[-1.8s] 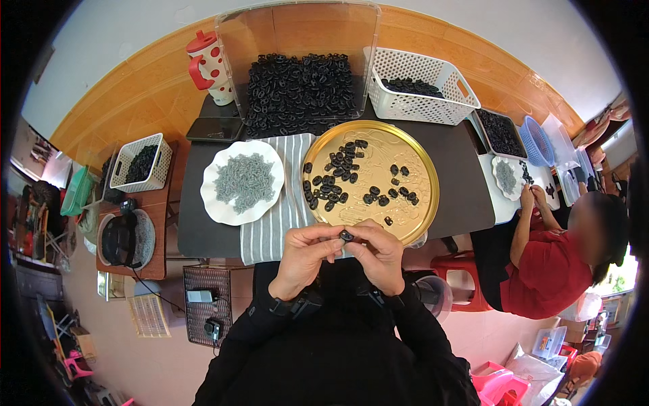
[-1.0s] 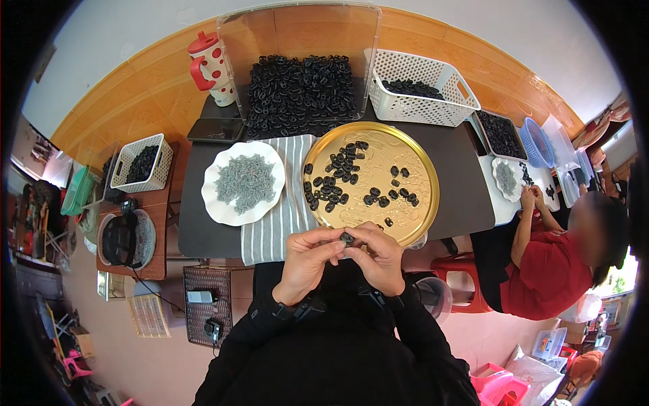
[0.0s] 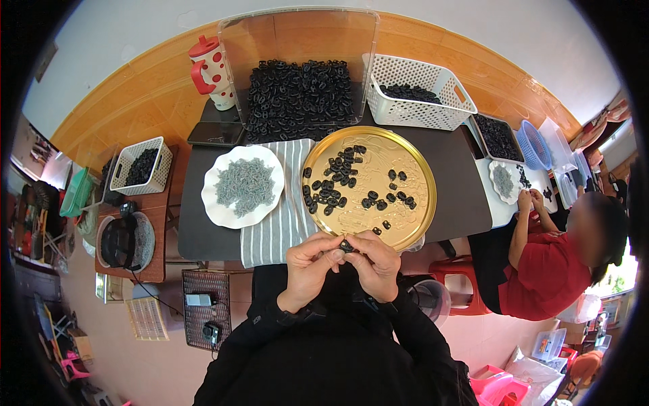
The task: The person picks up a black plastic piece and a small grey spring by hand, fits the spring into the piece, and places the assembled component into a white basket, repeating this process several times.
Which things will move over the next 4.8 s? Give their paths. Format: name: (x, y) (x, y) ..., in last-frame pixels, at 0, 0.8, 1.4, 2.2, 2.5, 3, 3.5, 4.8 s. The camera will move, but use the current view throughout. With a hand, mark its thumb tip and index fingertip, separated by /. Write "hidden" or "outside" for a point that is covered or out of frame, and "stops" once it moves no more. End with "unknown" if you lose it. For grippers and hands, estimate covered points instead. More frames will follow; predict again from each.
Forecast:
left hand: (340, 255)/(343, 238) (343, 257)/(345, 247) (325, 246)/(325, 226) (326, 253)/(330, 240) (337, 250)/(347, 243) (338, 260)/(346, 251) (332, 252)/(338, 242) (339, 248)/(343, 236)
right hand: (347, 253)/(348, 236) (351, 259)/(348, 243) (413, 120)/(408, 113) (367, 170)/(371, 168) (368, 231)/(364, 228) (378, 244)/(376, 240) (379, 208)/(382, 207) (352, 241)/(351, 242)

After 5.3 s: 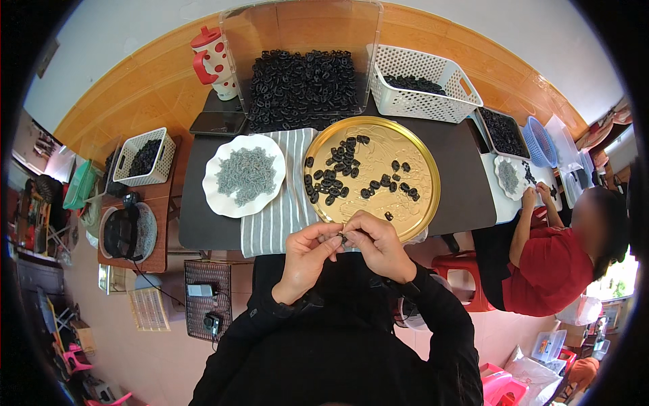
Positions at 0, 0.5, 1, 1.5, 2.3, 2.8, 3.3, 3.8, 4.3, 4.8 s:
black oval plastic shell: hidden hidden hidden hidden (362, 217) (367, 213) (348, 225) (347, 224) (364, 204) (363, 200)
right hand: (350, 233)/(349, 234) (351, 237)/(351, 236) (347, 239)/(350, 241) (382, 190)/(377, 185) (380, 208)/(383, 207) (371, 220)/(366, 211) (356, 225)/(351, 220) (355, 223)/(349, 219) (379, 200)/(375, 193) (370, 205)/(375, 201)

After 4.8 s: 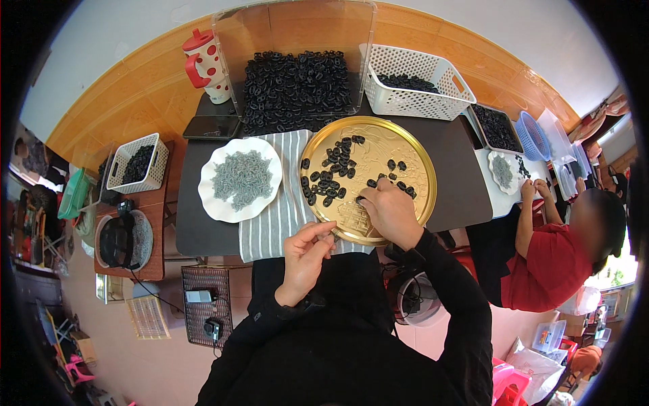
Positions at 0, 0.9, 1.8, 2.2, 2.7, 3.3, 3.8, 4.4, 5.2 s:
black oval plastic shell: (360, 200) (363, 218) (347, 228) (344, 230) (337, 232) (342, 236) (344, 240) (347, 240) hidden
right hand: (367, 205)/(372, 201) (370, 214)/(360, 211) (354, 223)/(348, 219) (351, 227)/(344, 223) (344, 238)/(339, 226) (347, 243)/(343, 225) (350, 244)/(345, 231) (349, 248)/(346, 230) (409, 135)/(404, 123)

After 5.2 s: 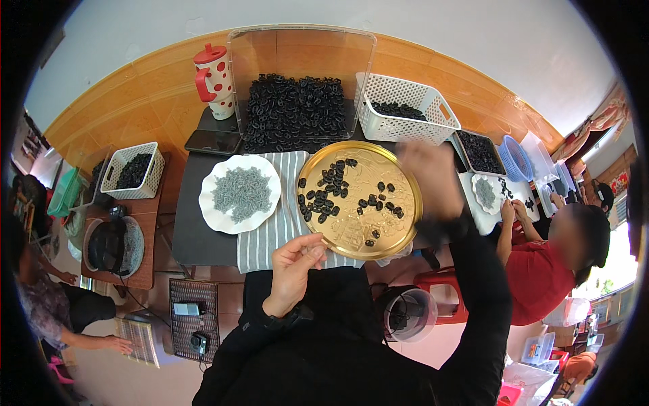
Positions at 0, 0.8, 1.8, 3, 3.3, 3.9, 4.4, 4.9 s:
left hand: (320, 250)/(321, 235) (320, 258)/(324, 248) (314, 258)/(318, 249) (333, 227)/(334, 217) (335, 218)/(338, 209) (339, 225)/(341, 218) (355, 237)/(357, 235) (335, 235)/(337, 233)
right hand: (401, 158)/(396, 147) (356, 211)/(355, 207) (330, 233)/(331, 229) (372, 232)/(369, 230) (376, 236)/(372, 235) (393, 231)/(394, 223) (372, 230)/(373, 228) (363, 213)/(363, 207)

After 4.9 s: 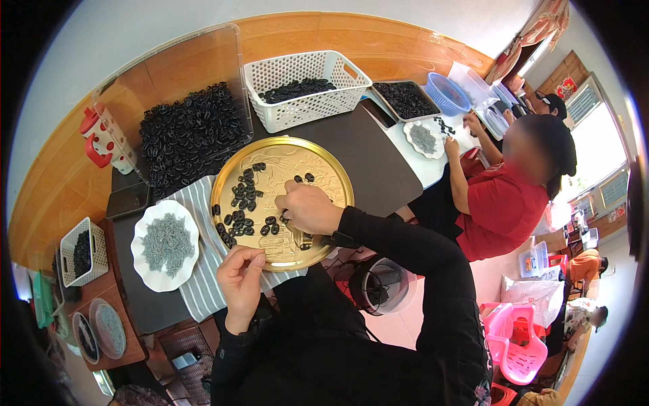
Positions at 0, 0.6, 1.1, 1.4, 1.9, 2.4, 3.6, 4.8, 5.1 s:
left hand: (262, 256)/(263, 254) (269, 261)/(272, 258) (267, 262)/(272, 257) (265, 264)/(269, 260) (268, 266)/(271, 262) (269, 266)/(272, 262) (274, 271)/(276, 268) (283, 270)/(278, 256) (269, 267)/(267, 258)
right hand: (288, 216)/(286, 210) (309, 218)/(306, 217) (295, 218)/(289, 211) (283, 260)/(279, 255) (279, 264)/(274, 260) (283, 265)/(279, 260) (285, 269)/(288, 272) (288, 260)/(289, 252) (287, 255)/(285, 251)

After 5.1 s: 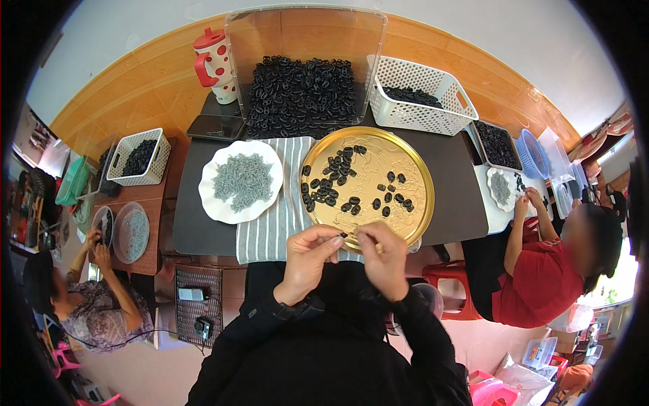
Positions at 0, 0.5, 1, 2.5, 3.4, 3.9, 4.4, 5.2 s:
small black plastic insert: (343, 234) (336, 236) (342, 248) (340, 249) hidden hidden hidden hidden
black oval plastic shell: (355, 210) (361, 216) (349, 228) (340, 244) (339, 244) (338, 250) stops
left hand: (339, 240)/(341, 231) (330, 240)/(331, 237) (342, 253)/(340, 221) (341, 254)/(342, 236) (342, 252)/(342, 239) (338, 257)/(341, 241) stops
right hand: (361, 236)/(361, 232) (367, 218)/(365, 214) (354, 228)/(351, 225) (347, 242)/(345, 240) (347, 246)/(345, 241) (346, 253)/(343, 244) stops

